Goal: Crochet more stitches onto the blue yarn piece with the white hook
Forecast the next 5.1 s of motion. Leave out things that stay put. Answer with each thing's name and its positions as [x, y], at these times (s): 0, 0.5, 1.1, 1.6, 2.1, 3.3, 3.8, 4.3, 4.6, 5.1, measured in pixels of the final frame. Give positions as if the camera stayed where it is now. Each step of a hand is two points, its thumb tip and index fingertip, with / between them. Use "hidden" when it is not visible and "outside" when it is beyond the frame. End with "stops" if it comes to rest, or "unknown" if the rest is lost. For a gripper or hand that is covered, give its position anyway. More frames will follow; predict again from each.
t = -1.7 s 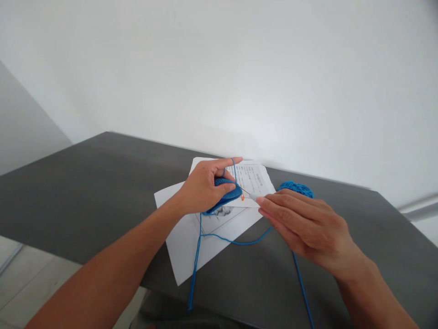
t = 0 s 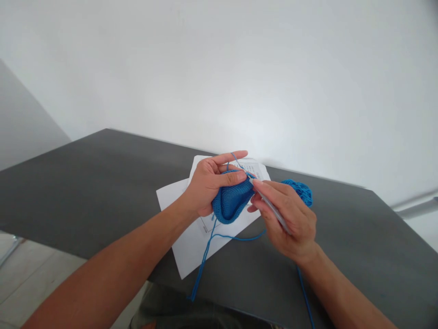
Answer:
blue crocheted piece: [232, 198] [228, 198] [225, 200] [223, 202] [231, 199] [239, 200] [236, 200] [236, 196] [236, 193] [236, 190]
white crochet hook: [270, 205] [287, 198] [293, 197] [299, 201] [274, 189] [284, 191] [288, 192] [288, 193] [287, 195] [286, 197]
left hand: [251, 176]/[247, 154] [249, 180]/[245, 161] [246, 185]/[248, 167] [245, 191]/[248, 178] [251, 185]/[250, 171] [259, 187]/[251, 166] [256, 184]/[246, 164] [249, 179]/[244, 161] [246, 177]/[242, 158] [246, 176]/[243, 157]
right hand: [257, 203]/[255, 181] [274, 199]/[266, 186] [280, 200]/[274, 187] [283, 203]/[275, 192] [272, 182]/[261, 181] [278, 185]/[272, 178] [281, 188]/[274, 180] [278, 191]/[272, 181] [274, 190]/[267, 182] [272, 192]/[266, 183]

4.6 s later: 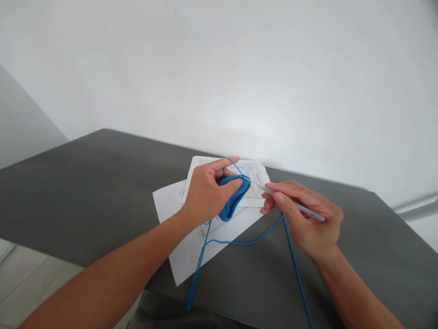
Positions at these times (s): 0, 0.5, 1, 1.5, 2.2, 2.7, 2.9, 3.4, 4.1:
blue crocheted piece: [233, 196] [233, 194] [233, 195] [233, 195] [233, 198] [235, 206] [232, 205] [232, 203] [234, 198]
left hand: [243, 180]/[240, 159] [244, 179]/[240, 158] [242, 179]/[239, 158] [243, 178]/[240, 158] [243, 181]/[240, 161] [254, 190]/[247, 171] [252, 188]/[245, 170] [249, 186]/[244, 169] [243, 182]/[243, 164]

